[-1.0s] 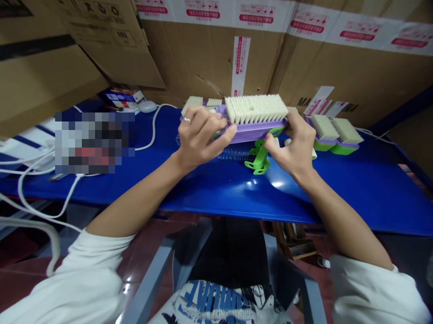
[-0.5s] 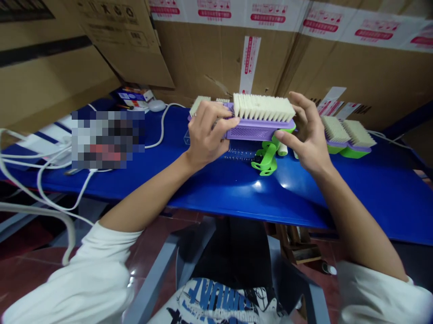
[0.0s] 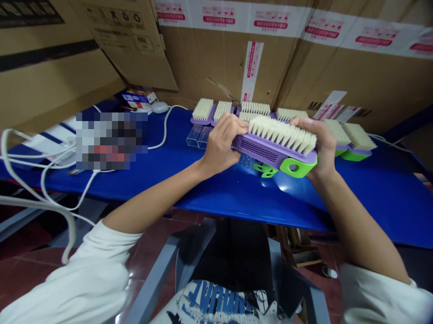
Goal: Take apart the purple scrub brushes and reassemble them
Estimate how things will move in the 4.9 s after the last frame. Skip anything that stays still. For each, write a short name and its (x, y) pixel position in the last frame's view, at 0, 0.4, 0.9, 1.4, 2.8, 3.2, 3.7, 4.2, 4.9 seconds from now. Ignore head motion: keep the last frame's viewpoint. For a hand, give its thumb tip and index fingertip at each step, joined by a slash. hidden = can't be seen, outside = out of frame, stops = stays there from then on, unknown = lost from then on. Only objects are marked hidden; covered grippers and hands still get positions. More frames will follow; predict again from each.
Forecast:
purple scrub brush body: (274, 145) (272, 142) (266, 133) (262, 130) (215, 78) (244, 105) (283, 116) (309, 108) (304, 111)
green plastic end cap: (298, 167) (295, 163) (288, 153) (285, 140) (290, 123) (275, 132) (277, 136) stops
clear plastic cover: hidden hidden hidden hidden (190, 104) (205, 111) (226, 121) (184, 119) (194, 130)
white roller with green ends: hidden hidden hidden hidden hidden (210, 118) (241, 123) (269, 107) (267, 113)
left hand: (245, 136)/(247, 135) (243, 135)/(243, 135) (243, 131)/(235, 127) (238, 133)/(238, 129) (212, 97)/(188, 97) (228, 116)/(214, 111) (243, 129)/(232, 113) (188, 126)/(196, 122) (202, 142)/(202, 119)
right hand: (303, 111)/(291, 133) (315, 100)/(290, 130) (302, 137)/(289, 122) (267, 141)/(281, 113) (275, 136)/(288, 116) (263, 136)/(268, 118) (295, 125)/(309, 88) (316, 109)/(335, 94) (314, 110)/(336, 94)

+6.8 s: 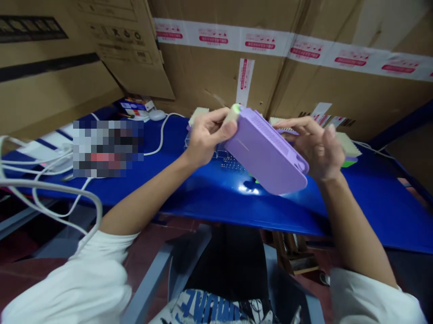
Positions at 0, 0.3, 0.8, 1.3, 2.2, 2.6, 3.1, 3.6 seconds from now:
purple scrub brush body: (267, 151) (233, 183) (249, 180) (239, 191) (356, 111) (297, 124) (289, 132) (286, 135)
white roller with green ends: (231, 117) (241, 145) (242, 148) (247, 152) (229, 128) (233, 135) (237, 136) (238, 138)
left hand: (236, 121)/(243, 125) (257, 151)/(254, 153) (259, 155)/(254, 156) (269, 147)/(244, 167) (243, 133)/(236, 124) (245, 139)/(240, 130) (246, 144)/(243, 134) (246, 145)/(244, 134)
right hand: (333, 121)/(286, 132) (247, 190)/(262, 149) (244, 192)/(260, 149) (243, 196)/(250, 149) (380, 101)/(344, 89) (283, 131)/(293, 109) (276, 142)/(275, 129) (276, 143)/(270, 133)

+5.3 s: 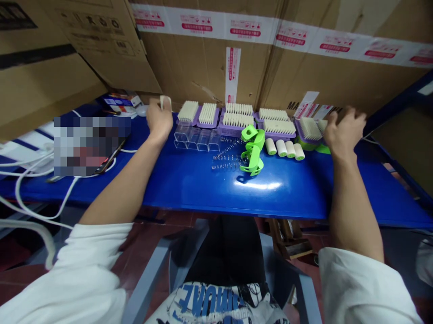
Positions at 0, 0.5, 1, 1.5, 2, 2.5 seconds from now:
white roller with green ends: hidden (246, 148) (281, 142) (274, 144) stops
right hand: (333, 115)/(340, 111) (238, 150)/(230, 123) (278, 153)/(270, 137) (278, 151)/(271, 138) stops

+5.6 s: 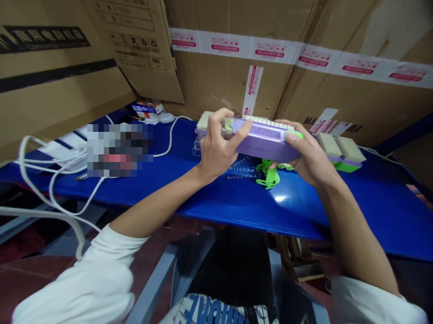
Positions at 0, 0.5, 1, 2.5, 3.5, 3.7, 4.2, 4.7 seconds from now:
purple scrub brush body: (264, 140) (274, 137) (278, 138) (243, 110) (247, 113) (248, 117) (252, 121) (304, 131)
green plastic end cap: (294, 138) (296, 150) (303, 152) (268, 152) (268, 156) (267, 155) (269, 151) (269, 151)
clear plastic cover: (227, 129) (236, 135) (236, 137) (208, 123) (212, 124) (213, 126) (218, 130) (229, 124)
white roller with green ends: (229, 124) (237, 134) (238, 136) hidden hidden hidden (218, 129) (259, 129)
left hand: (249, 143)/(243, 120) (260, 148)/(249, 124) (263, 148)/(248, 127) (224, 104)/(215, 110) (228, 106)/(217, 111) (233, 110)/(218, 112) (241, 119)/(223, 116) (244, 122)/(226, 108)
right hand: (288, 131)/(278, 122) (272, 150)/(288, 113) (282, 153)/(292, 119) (249, 170)/(254, 146) (256, 167)/(254, 147) (258, 165)/(255, 149) (273, 153)/(273, 135) (309, 141)/(325, 111)

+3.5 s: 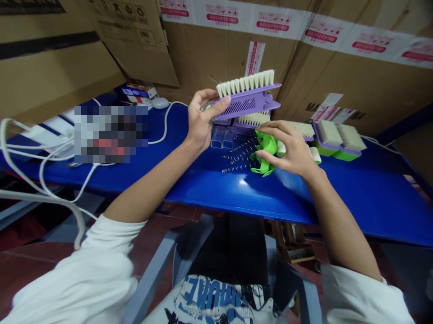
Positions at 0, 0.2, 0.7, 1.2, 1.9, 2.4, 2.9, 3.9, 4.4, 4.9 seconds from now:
purple scrub brush body: (245, 96) (246, 100) (250, 105) (305, 116) (319, 108) (317, 112) (317, 111) (279, 165) (285, 168) (408, 61)
clear plastic cover: (207, 108) (208, 111) (214, 115) (225, 108) (212, 130) stops
white roller with green ends: hidden hidden (214, 114) (257, 114) (280, 103) (275, 106) (275, 104) (245, 140) (246, 126) (283, 105)
left hand: (225, 87)/(213, 94) (230, 92)/(214, 95) (238, 102)/(220, 99) (242, 105)/(223, 90) (227, 144)/(225, 125) (219, 111)/(212, 103) (231, 115)/(220, 95) (265, 152)/(259, 142) (254, 108)/(254, 133) (305, 110)/(297, 105)
right hand: (254, 155)/(252, 133) (256, 152)/(253, 136) (271, 140)/(272, 121) (310, 126)/(329, 93) (323, 120)/(341, 103) (318, 120)/(338, 104) (322, 118)/(342, 101) (260, 167)/(254, 133) (261, 166)/(271, 120) outside/(393, 58)

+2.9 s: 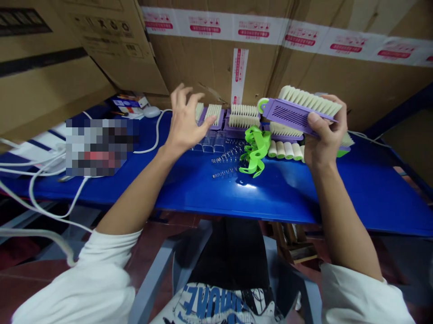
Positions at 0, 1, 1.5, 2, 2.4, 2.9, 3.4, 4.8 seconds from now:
purple scrub brush body: (301, 112) (262, 166) (269, 169) (378, 60) (338, 70) (328, 77) (278, 106) (281, 118)
white roller with green ends: (262, 106) (234, 143) (234, 129) (270, 107) (284, 145) (282, 146) stops
left hand: (220, 119)/(209, 100) (248, 155)/(244, 144) (235, 113)/(241, 136) (289, 111)/(281, 106) (279, 153)/(287, 144) unknown
right hand: (305, 118)/(324, 100) (245, 170)/(234, 137) (246, 168)/(251, 123) outside/(365, 58) (367, 57)/(345, 80) (341, 56)/(324, 74) (285, 119)/(276, 95) (288, 137)/(287, 113)

